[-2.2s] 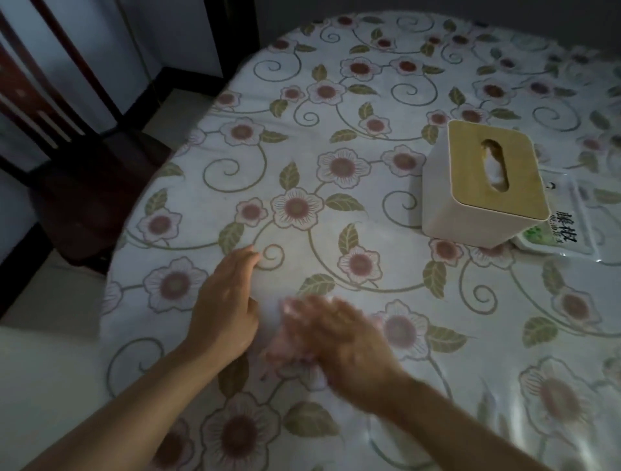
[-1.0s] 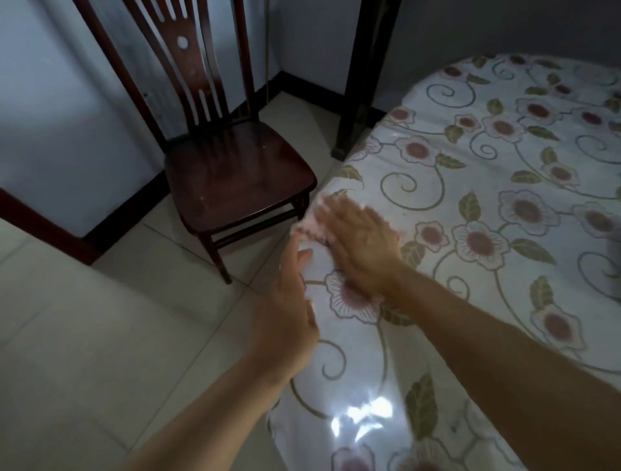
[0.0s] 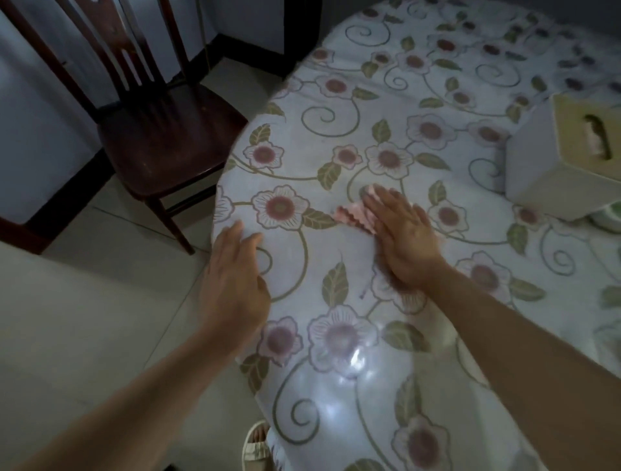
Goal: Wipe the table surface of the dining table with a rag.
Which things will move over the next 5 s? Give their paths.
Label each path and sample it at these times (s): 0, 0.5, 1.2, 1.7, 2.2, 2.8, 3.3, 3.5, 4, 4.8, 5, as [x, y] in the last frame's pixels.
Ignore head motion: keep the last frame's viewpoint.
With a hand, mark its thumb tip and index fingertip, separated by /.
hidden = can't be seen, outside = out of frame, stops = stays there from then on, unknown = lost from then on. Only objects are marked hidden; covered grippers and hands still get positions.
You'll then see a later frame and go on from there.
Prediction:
pink rag: [376, 214] [461, 262] [478, 443] outside [309, 389] outside outside outside outside outside outside
left hand: [248, 273]/[251, 235] [324, 334]/[323, 291] [348, 386]/[361, 331] [296, 425]/[309, 365] [256, 428]/[261, 370] [375, 465]/[396, 416] outside outside outside outside outside
right hand: [380, 218]/[370, 188] [465, 274]/[450, 234] outside/[464, 425] outside/[360, 470] [308, 405]/[284, 357] outside outside outside outside outside outside

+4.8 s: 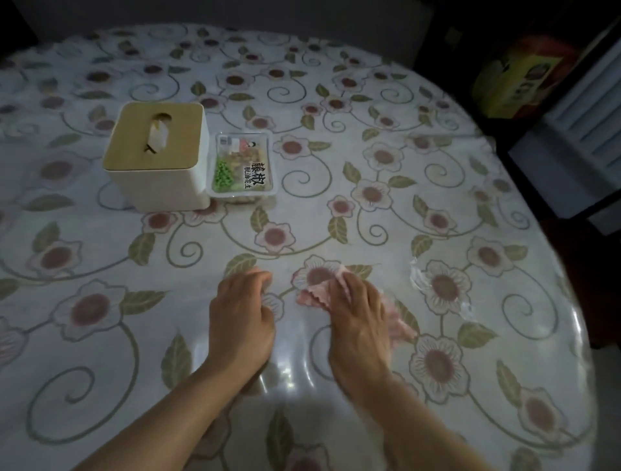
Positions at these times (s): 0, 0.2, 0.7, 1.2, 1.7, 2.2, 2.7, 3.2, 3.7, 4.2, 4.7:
pink rag: [344, 301] [337, 321] [504, 267] [488, 291] [454, 242] [418, 249] [431, 282] [471, 338] [485, 318] [462, 345] [480, 298]
left hand: [257, 303]/[267, 271] [273, 303]/[278, 274] [363, 289]/[369, 260] [366, 279]/[372, 256] [356, 260]/[360, 236] [353, 265]/[361, 244] [353, 268]/[361, 248] [413, 289]/[424, 283] [475, 329]/[486, 321] [363, 308]/[358, 273] [374, 292]/[370, 261]
right hand: [346, 328]/[335, 281] [317, 342]/[304, 308] [511, 269]/[505, 251] [491, 300]/[475, 269] [454, 248]/[448, 222] [419, 253]/[408, 225] [433, 294]/[419, 262] [488, 351]/[470, 324] [502, 333]/[475, 304] [472, 365]/[439, 350] [492, 320]/[471, 310]

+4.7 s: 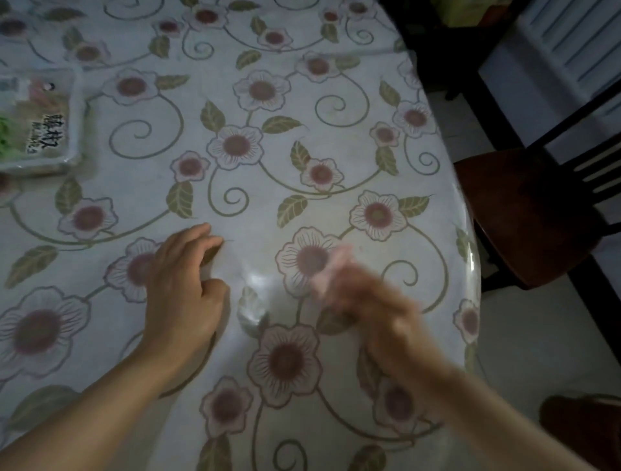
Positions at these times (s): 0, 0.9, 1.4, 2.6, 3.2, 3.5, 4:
pink rag: [338, 277] [207, 247] [269, 302] [276, 451] [262, 293] [138, 393] [240, 284]
left hand: [209, 281]/[216, 239] [131, 276]/[151, 230] [138, 296]/[153, 253] [79, 452]/[114, 401] [65, 381]/[87, 336] [94, 322]/[110, 277] [193, 248]/[195, 214]
right hand: [347, 304]/[327, 292] [234, 259]/[205, 250] [290, 326]/[257, 303] outside/[258, 453] [277, 321]/[258, 284] [159, 406]/[122, 390] [235, 308]/[225, 290]

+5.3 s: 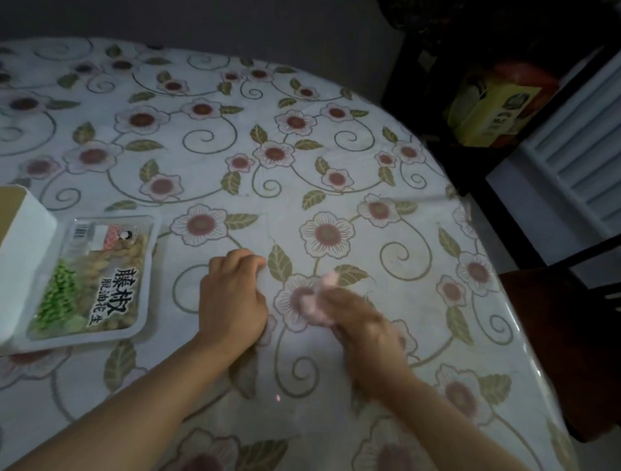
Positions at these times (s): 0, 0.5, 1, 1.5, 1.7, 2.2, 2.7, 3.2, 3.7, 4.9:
pink rag: [324, 302] [306, 274] [313, 229] [261, 215] [294, 189] [243, 258] [313, 333] [409, 399] outside outside
left hand: [247, 292]/[260, 258] [261, 272]/[266, 246] [250, 241]/[244, 211] [224, 232]/[225, 202] [207, 250]/[210, 213] [212, 266]/[201, 217] [252, 302]/[243, 260] [293, 352]/[290, 301] outside/[339, 405] outside
right hand: [344, 320]/[320, 297] [313, 292]/[297, 272] [319, 246]/[301, 221] [274, 239]/[255, 210] [307, 208]/[288, 184] [266, 269]/[234, 261] [320, 350]/[299, 331] [416, 435]/[401, 391] outside outside

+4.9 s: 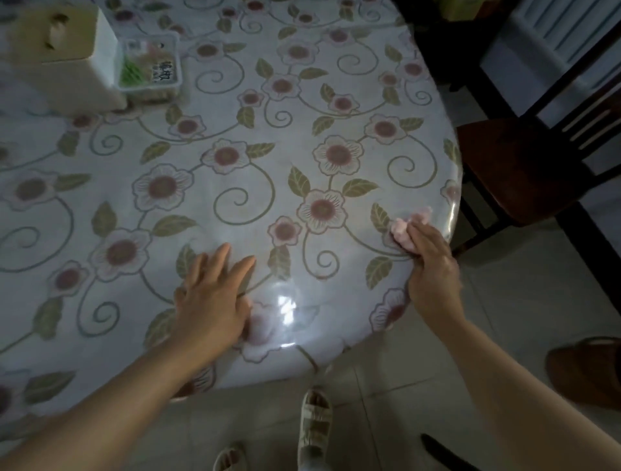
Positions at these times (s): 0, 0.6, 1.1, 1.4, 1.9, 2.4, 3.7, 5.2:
pink rag: [409, 231] [235, 344] [186, 323] [174, 313] [213, 300] [237, 274] hidden hidden
left hand: [247, 292]/[249, 249] [197, 314]/[224, 278] outside/[29, 285] outside outside outside unknown
right hand: [417, 253]/[409, 228] [240, 384]/[221, 336] [210, 347]/[183, 310] [207, 351]/[169, 303] [254, 341]/[217, 294] [306, 306]/[247, 262] unknown

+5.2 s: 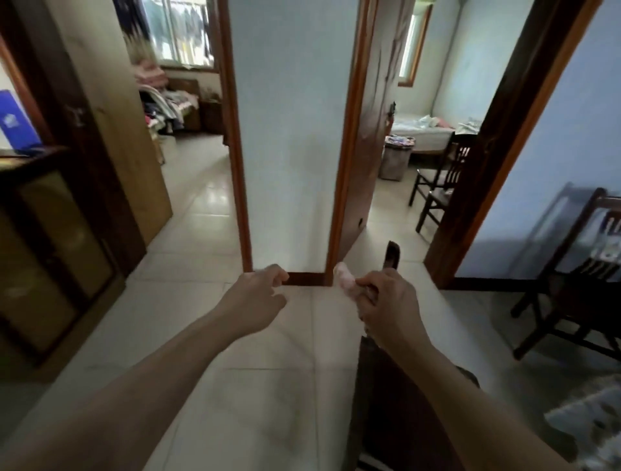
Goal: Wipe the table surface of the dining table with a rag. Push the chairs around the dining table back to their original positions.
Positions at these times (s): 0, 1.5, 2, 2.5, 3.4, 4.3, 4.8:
pink rag: [348, 283] outside outside outside outside hidden hidden
left hand: [288, 289]/[290, 272] outside outside outside outside [41, 182]/[63, 166] [154, 198]/[177, 185]
right hand: [351, 283]/[354, 289] outside outside outside outside [35, 183]/[67, 165] [152, 202]/[182, 191]

